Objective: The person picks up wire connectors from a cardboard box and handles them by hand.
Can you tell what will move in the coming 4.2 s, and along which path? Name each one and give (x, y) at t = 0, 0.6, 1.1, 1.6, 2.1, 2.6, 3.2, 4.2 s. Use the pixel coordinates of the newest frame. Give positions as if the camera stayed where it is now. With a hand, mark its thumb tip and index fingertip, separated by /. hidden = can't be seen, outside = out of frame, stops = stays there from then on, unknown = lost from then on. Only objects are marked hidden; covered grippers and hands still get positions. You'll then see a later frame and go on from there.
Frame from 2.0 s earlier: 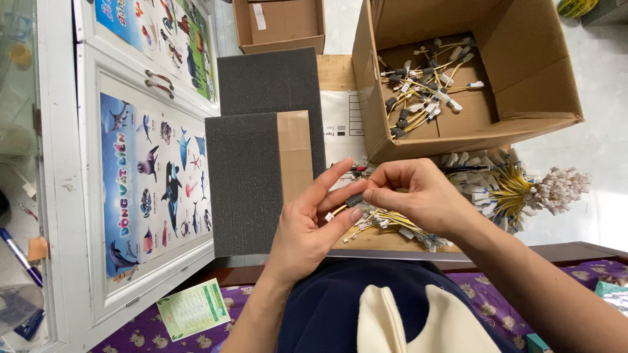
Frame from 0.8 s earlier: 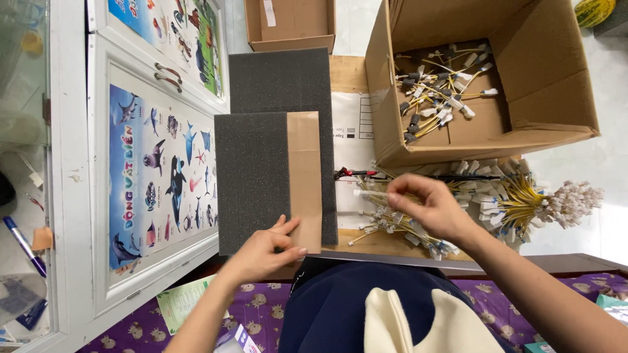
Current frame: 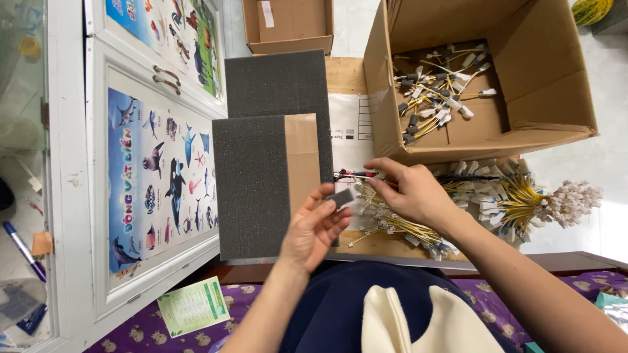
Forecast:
yellow wire with white connectors: (369, 176) (369, 176) (372, 176) (371, 192) (360, 202) (362, 203) hidden hidden
small grey foam strip: (341, 198) (357, 185) (359, 183) (355, 202) (353, 196) (358, 204) hidden hidden
left hand: (330, 204)/(330, 189) (349, 197)/(347, 192) (355, 180)/(346, 184) (338, 185)/(362, 188) (316, 179)/(341, 162) (361, 218)/(346, 163) (365, 208)/(361, 206) (277, 129)/(281, 104)
right hand: (369, 182)/(368, 166) (370, 182)/(368, 171) (374, 186)/(368, 168) (374, 195)/(369, 182) (378, 211)/(364, 190) (377, 197)/(373, 204) (433, 144)/(423, 132) (365, 189)/(354, 165)

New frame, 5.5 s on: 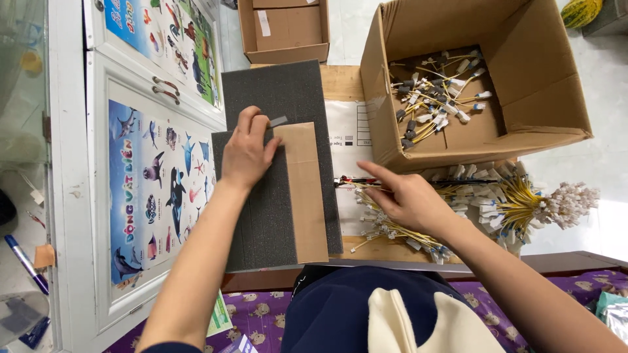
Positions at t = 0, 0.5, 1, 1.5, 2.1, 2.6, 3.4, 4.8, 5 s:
yellow wire with white connectors: (367, 183) (369, 183) (369, 181) (370, 183) (370, 198) (363, 208) (376, 215) hidden hidden
small grey foam strip: (278, 122) (360, 197) (360, 190) (359, 191) (357, 188) (357, 203) (370, 216) hidden hidden
small grey foam strip: hidden hidden hidden hidden hidden hidden hidden (278, 147) (292, 158)
left hand: (280, 140)/(266, 128) (356, 205)/(356, 206) (355, 197)/(355, 201) (356, 190)/(355, 196) (303, 178)/(363, 189) (352, 198)/(340, 160) (375, 225)/(369, 177) (287, 169)/(271, 152) (290, 166)/(281, 163)
right hand: (368, 194)/(357, 166) (371, 188)/(368, 177) (371, 188)/(367, 177) (372, 189)/(367, 177) (376, 200)/(376, 192) (382, 208)/(377, 203) (383, 214)/(381, 222) (370, 190)/(371, 182) (357, 186)/(360, 179)

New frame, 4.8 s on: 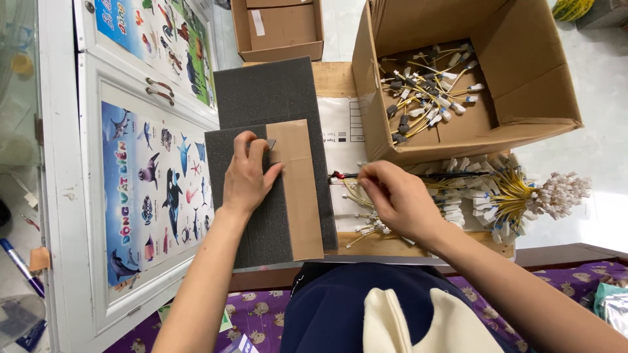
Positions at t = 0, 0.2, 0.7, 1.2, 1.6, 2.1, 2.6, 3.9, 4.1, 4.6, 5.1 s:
yellow wire with white connectors: (358, 182) (351, 177) (361, 178) (362, 179) (362, 177) (364, 195) (360, 206) hidden hidden hidden hidden
yellow wire with white connectors: hidden hidden hidden hidden hidden hidden hidden (364, 200) (351, 177) (359, 176) (359, 176)
small grey foam strip: (271, 144) (284, 155) (347, 187) (351, 187) (353, 182) (360, 207) (350, 206) hidden hidden hidden hidden
small grey foam strip: hidden hidden hidden hidden hidden hidden hidden (271, 171) (273, 160) (351, 186) (350, 185)
left hand: (280, 167)/(264, 149) (282, 163)/(273, 160) (338, 197)/(339, 191) (344, 195)/(344, 192) (343, 189)/(349, 193) (344, 200)/(359, 189) (328, 200)/(333, 162) (279, 186)/(263, 169) (281, 176)/(268, 167) (343, 198)/(340, 190) (343, 194)/(342, 192)
right hand: (362, 185)/(362, 177) (349, 181)/(352, 175) (363, 185)/(359, 171) (364, 183)/(358, 171) (364, 183)/(365, 173) (369, 204)/(367, 192) (366, 214)/(365, 209) (367, 209)/(370, 202) (353, 178)/(355, 173) (361, 180)/(359, 169) (364, 181)/(357, 169)

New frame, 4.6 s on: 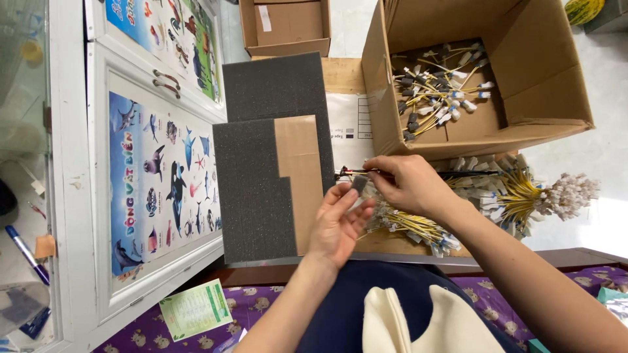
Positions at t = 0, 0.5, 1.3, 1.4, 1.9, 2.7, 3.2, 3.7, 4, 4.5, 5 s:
yellow wire with white connectors: (368, 174) (368, 174) (372, 190) (373, 193) (361, 205) (417, 93) hidden hidden hidden hidden hidden
yellow wire with white connectors: hidden hidden hidden hidden hidden hidden (367, 194) (379, 203) (366, 174) stops
small grey foam strip: (359, 184) (358, 183) (355, 200) (360, 201) (355, 200) (407, 91) hidden hidden hidden hidden hidden
small grey foam strip: hidden hidden hidden hidden hidden hidden (282, 182) (273, 181) (280, 177) (335, 194) (357, 184)
left hand: (351, 195)/(348, 188) (350, 192)/(349, 190) (320, 176)/(367, 184) (352, 193)/(369, 183) (325, 181)/(339, 155) (294, 165)/(290, 140) (288, 198)/(284, 186) (285, 189)/(264, 185) (280, 182)/(270, 182) (327, 197)/(328, 189) (350, 192)/(350, 188)
right hand: (370, 178)/(368, 167) (372, 179)/(366, 168) (378, 197)/(376, 189) (379, 198)/(374, 189) (375, 213)/(372, 204) (432, 124)/(431, 108) (369, 208)/(375, 201) (375, 207)/(379, 198) (369, 179)/(370, 175) (370, 187)/(363, 162) (374, 184)/(367, 167)

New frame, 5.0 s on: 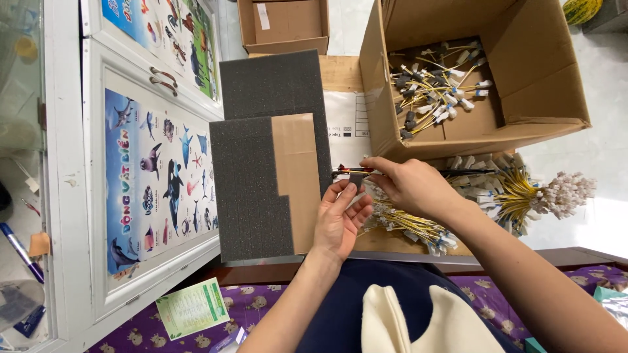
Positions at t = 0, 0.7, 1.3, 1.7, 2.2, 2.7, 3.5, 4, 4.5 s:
yellow wire with white connectors: (366, 173) (368, 174) (372, 188) (374, 206) (371, 205) (374, 185) (361, 204) (367, 212) (372, 204)
small grey foam strip: (356, 180) (358, 182) (368, 173) (365, 210) (361, 200) (362, 188) (353, 200) (360, 211) (367, 203)
left hand: (349, 188)/(349, 184) (347, 182)/(358, 197) (319, 169)/(361, 188) (365, 213)/(371, 181) (366, 211)/(358, 183) (352, 205)/(346, 218) (321, 176)/(356, 195) (363, 218)/(366, 202) (352, 223)/(357, 199)
right hand: (374, 181)/(366, 163) (373, 182)/(374, 171) (378, 199)/(384, 196) (381, 208)/(392, 211) (382, 219)/(394, 216) (376, 194)/(373, 191) (383, 219)/(367, 195) (372, 218)/(385, 229) (383, 213)/(389, 231)

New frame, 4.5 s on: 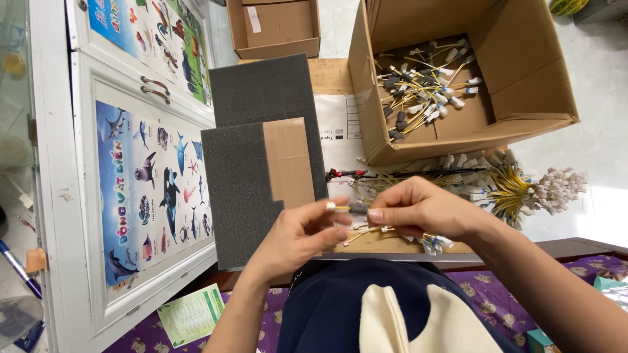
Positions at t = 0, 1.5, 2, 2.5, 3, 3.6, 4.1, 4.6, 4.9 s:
yellow wire with white connectors: hidden (353, 175) (352, 176) (351, 174) (356, 174) (357, 175) (357, 174) (352, 174) (352, 191)
small grey foam strip: hidden hidden (256, 130) (256, 132) (275, 148) (350, 182) (349, 180) (344, 185) (341, 195)
left hand: (344, 230)/(349, 205) (255, 142)/(258, 115) (257, 146)/(254, 128) (256, 146)/(254, 127) (267, 158)/(271, 156) (346, 189)/(348, 190) (345, 183)/(347, 186) (309, 182)/(359, 202) (319, 182)/(349, 182)
right hand: (374, 219)/(381, 236) (352, 181)/(350, 168) (352, 183)/(348, 170) (353, 183)/(347, 169) (357, 179)/(355, 170) (362, 180)/(356, 169) (363, 180)/(356, 169) (361, 176)/(362, 169) (361, 199)/(360, 191)

